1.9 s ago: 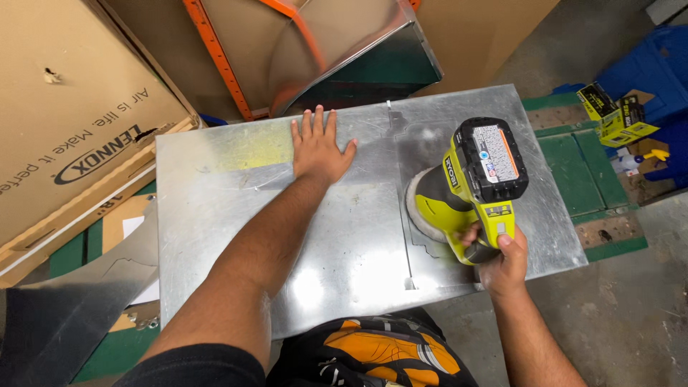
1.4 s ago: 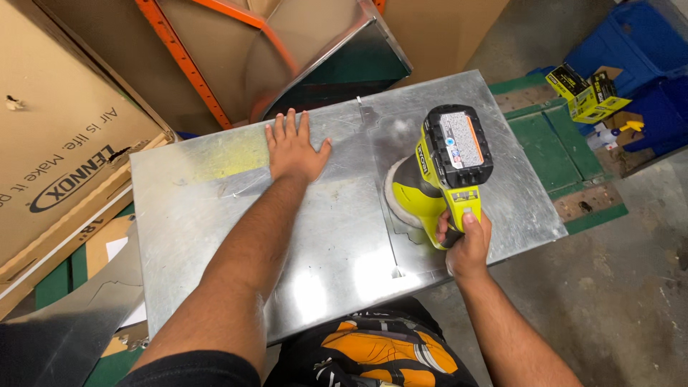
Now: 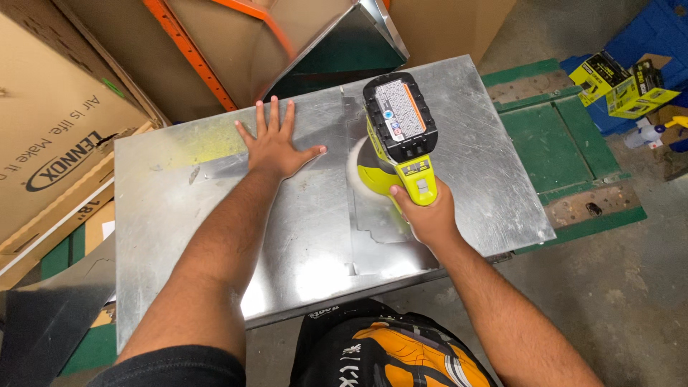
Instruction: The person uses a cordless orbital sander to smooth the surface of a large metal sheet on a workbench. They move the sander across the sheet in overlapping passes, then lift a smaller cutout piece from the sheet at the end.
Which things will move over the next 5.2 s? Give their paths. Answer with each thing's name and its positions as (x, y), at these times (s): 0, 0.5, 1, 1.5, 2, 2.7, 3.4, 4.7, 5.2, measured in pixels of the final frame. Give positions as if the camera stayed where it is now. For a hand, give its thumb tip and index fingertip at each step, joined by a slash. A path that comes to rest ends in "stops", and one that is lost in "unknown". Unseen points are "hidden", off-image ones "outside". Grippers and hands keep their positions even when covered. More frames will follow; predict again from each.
lime green cordless orbital sander: (396, 145) (402, 159) (399, 160) (404, 165) (405, 161) (389, 124) (418, 191) (429, 214) (414, 196)
left hand: (327, 146)/(293, 103) (322, 153)/(282, 117) (324, 156)/(337, 146) (336, 150)/(340, 123) (334, 146)/(299, 114) (336, 144)/(300, 112) (335, 144)/(300, 111) stops
right hand: (391, 189)/(406, 195) (402, 195)/(414, 202) (400, 198)/(410, 206) (404, 205)/(414, 213) (403, 200)/(413, 206) (388, 161)/(398, 167) (419, 237)/(431, 241) (433, 263)/(447, 276) (417, 252)/(431, 263)

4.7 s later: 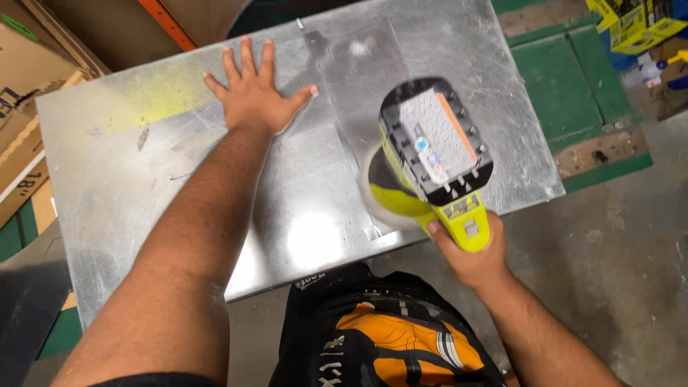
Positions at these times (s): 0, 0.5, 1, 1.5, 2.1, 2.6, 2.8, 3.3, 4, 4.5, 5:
lime green cordless orbital sander: (428, 170) (411, 150) (393, 220) (436, 204) (427, 152) (427, 181) (454, 169) (416, 136) (421, 205) (458, 149) (411, 176)
right hand: (432, 226)/(447, 239) (414, 215)/(429, 226) (408, 283)/(423, 287) (437, 267)/(448, 276) (423, 213)/(444, 228) (431, 242)/(447, 253) (451, 230)/(466, 241) (419, 199)/(434, 210) (430, 264)/(443, 273) (455, 209)/(469, 224) (417, 237)/(433, 248)

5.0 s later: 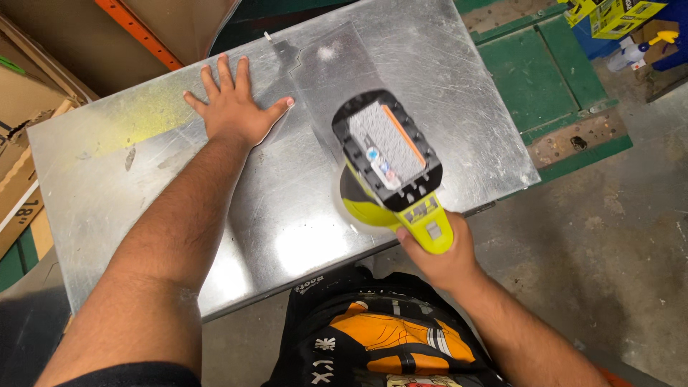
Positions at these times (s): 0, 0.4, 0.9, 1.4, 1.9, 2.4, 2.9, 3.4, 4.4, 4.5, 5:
lime green cordless orbital sander: (388, 174) (423, 199) (447, 145) (391, 115) (414, 159) (400, 110) (364, 100) (408, 151) (390, 145) (406, 146) (412, 86)
right hand: (399, 233)/(415, 242) (428, 256)/(440, 264) (450, 200)/(460, 222) (404, 164)/(414, 175) (432, 211)/(452, 221) (418, 160)/(435, 164) (388, 144)/(404, 146) (434, 194)/(449, 196) (417, 183)/(432, 185) (431, 188)/(448, 190) (425, 130)/(438, 139)

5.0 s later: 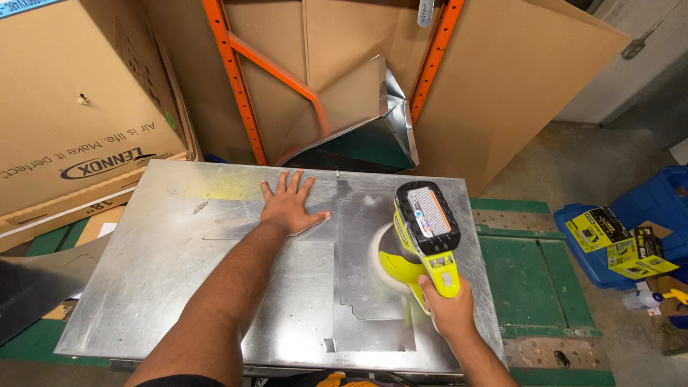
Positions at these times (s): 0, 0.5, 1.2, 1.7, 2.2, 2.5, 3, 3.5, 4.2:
lime green cordless orbital sander: (419, 242) (383, 251) (405, 239) (366, 250) (406, 253) (398, 216) (362, 212) (396, 233) (386, 201)
right hand: (419, 280)/(427, 291) (392, 289)/(400, 291) (406, 276)/(417, 290) (376, 288)/(382, 288) (409, 292)/(419, 304) (399, 250)/(409, 263) (366, 244)/(374, 248) (401, 270)/(410, 279) (388, 230)/(396, 239)

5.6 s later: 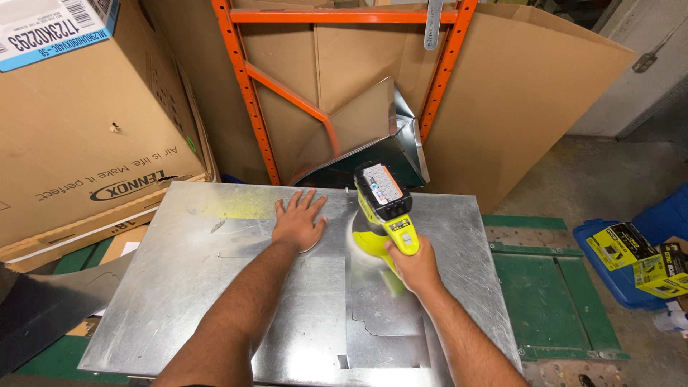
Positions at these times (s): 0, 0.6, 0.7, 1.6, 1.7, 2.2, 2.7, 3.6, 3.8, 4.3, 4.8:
lime green cordless orbital sander: (382, 213) (409, 238) (414, 229) (385, 229) (392, 238) (419, 214) (388, 199) (429, 213) (421, 197) (390, 214) (421, 221)
right hand: (388, 243)/(395, 251) (412, 270)/(420, 284) (416, 259)/(423, 274) (389, 262)/(396, 271) (395, 270)/(404, 280) (415, 240)/(419, 252) (390, 228)/(396, 236) (426, 242)/(429, 252) (417, 226)/(422, 233) (391, 243)/(399, 251) (420, 252)/(425, 263)

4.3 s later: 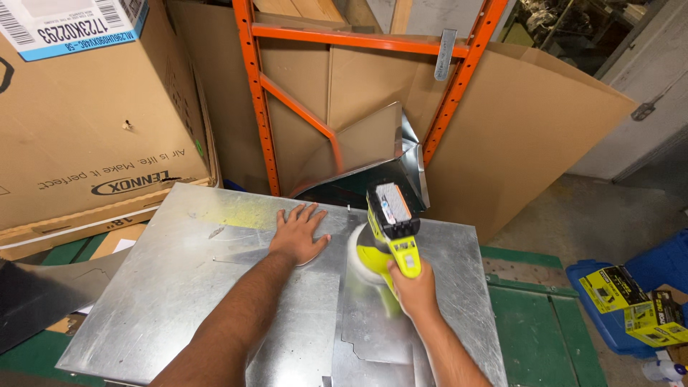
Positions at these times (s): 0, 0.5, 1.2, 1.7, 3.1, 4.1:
lime green cordless orbital sander: (389, 234) (419, 244) (378, 248) (413, 265) (419, 266) (384, 250)
right hand: (388, 264)/(395, 273) (415, 276)/(420, 287) (381, 278)/(386, 286) (411, 298)/(417, 311) (416, 299)/(420, 313) (382, 287)/(390, 292)

